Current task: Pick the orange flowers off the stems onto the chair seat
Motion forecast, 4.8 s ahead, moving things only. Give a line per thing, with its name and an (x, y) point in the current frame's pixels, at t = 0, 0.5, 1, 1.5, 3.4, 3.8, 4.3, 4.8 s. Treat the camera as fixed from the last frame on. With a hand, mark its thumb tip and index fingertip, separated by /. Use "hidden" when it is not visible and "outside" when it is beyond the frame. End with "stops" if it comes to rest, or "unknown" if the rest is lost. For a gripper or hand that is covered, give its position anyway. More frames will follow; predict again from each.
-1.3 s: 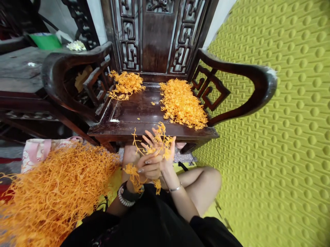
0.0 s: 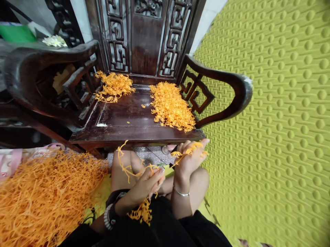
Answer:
orange flower sprig: (152, 170) (152, 177) (119, 150) (132, 142) (132, 175) (142, 164) (142, 162) (143, 161)
left hand: (164, 167)/(160, 185) (162, 173)/(159, 193) (131, 150)/(129, 166) (144, 141)/(137, 153) (152, 169)/(145, 186) (161, 163)/(150, 174) (154, 163)/(143, 175) (155, 159)/(144, 173)
right hand: (208, 138)/(192, 153) (247, 121)/(215, 148) unknown

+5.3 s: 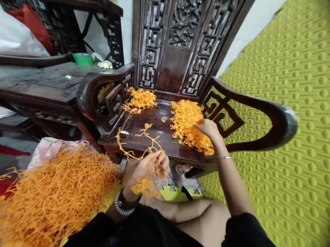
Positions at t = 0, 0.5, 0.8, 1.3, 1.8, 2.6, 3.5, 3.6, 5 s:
orange flower sprig: (145, 151) (144, 151) (146, 154) (162, 150) (169, 174) (192, 201) (184, 201) (184, 201) (160, 212)
left hand: (161, 150)/(159, 161) (159, 142)/(167, 136) (160, 146)/(164, 137) (161, 154)/(169, 151) (136, 245)/(153, 246) (201, 179)/(193, 190) (190, 182)/(194, 191) (190, 182)/(194, 191) (166, 184)/(154, 204)
right hand: (194, 124)/(197, 124) (169, 160)/(166, 143) (162, 167)/(157, 160) (205, 147)/(198, 169) (202, 151)/(196, 162) (209, 168)/(197, 173) (193, 166)/(189, 163) (192, 167)/(188, 168) (201, 110)/(201, 122)

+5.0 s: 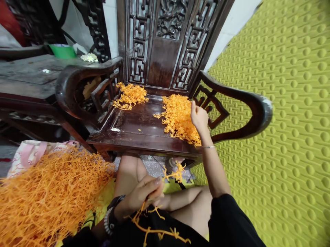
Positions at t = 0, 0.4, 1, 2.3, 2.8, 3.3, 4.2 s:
orange flower sprig: (154, 202) (140, 182) (143, 175) (143, 213) (136, 174) (95, 155) hidden
left hand: (159, 176)/(148, 195) (140, 155)/(136, 173) (145, 151)/(141, 166) (152, 185)/(141, 199) (137, 157)/(131, 176) (92, 160)/(99, 163) (33, 152)/(35, 144)
right hand: (191, 103)/(191, 115) (186, 113)/(190, 119) (198, 137)/(173, 121) unknown

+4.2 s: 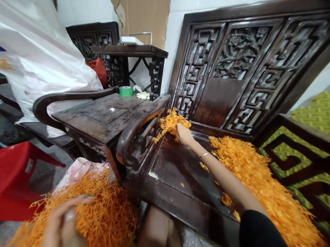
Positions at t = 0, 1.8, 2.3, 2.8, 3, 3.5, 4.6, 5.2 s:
orange flower sprig: (173, 125) hidden hidden hidden hidden outside outside outside
left hand: (69, 215)/(75, 201) (182, 129)/(174, 119) unknown

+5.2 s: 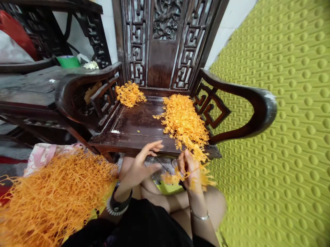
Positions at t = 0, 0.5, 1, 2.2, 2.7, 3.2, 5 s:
orange flower sprig: (192, 168) (155, 177) (149, 179) (193, 188) (196, 182) (166, 190) (207, 183)
left hand: (157, 162)/(159, 142) (159, 144)/(156, 151) (161, 136)/(150, 150) (185, 116)/(186, 116) (186, 196)/(180, 195) (179, 160)/(177, 144) (203, 135)/(200, 142)
right hand: (185, 151)/(181, 162) (160, 168)/(165, 184) (157, 179)/(164, 195) (191, 161)/(183, 176) (191, 157)/(174, 171) (159, 170)/(163, 182) (220, 175)/(217, 188)

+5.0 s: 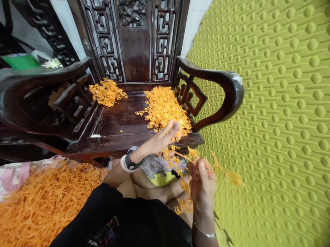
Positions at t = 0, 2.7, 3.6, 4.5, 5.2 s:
orange flower sprig: (188, 172) (170, 199) (180, 190) (188, 199) (181, 206)
left hand: (178, 125)/(178, 132) (151, 88)/(154, 94) (188, 142)/(187, 140) (161, 109)/(162, 113) (184, 168)/(186, 165)
right hand: (199, 161)/(198, 173) (189, 182)/(181, 194) (196, 158)/(183, 166) (198, 173)/(198, 172) (178, 166)/(177, 176)

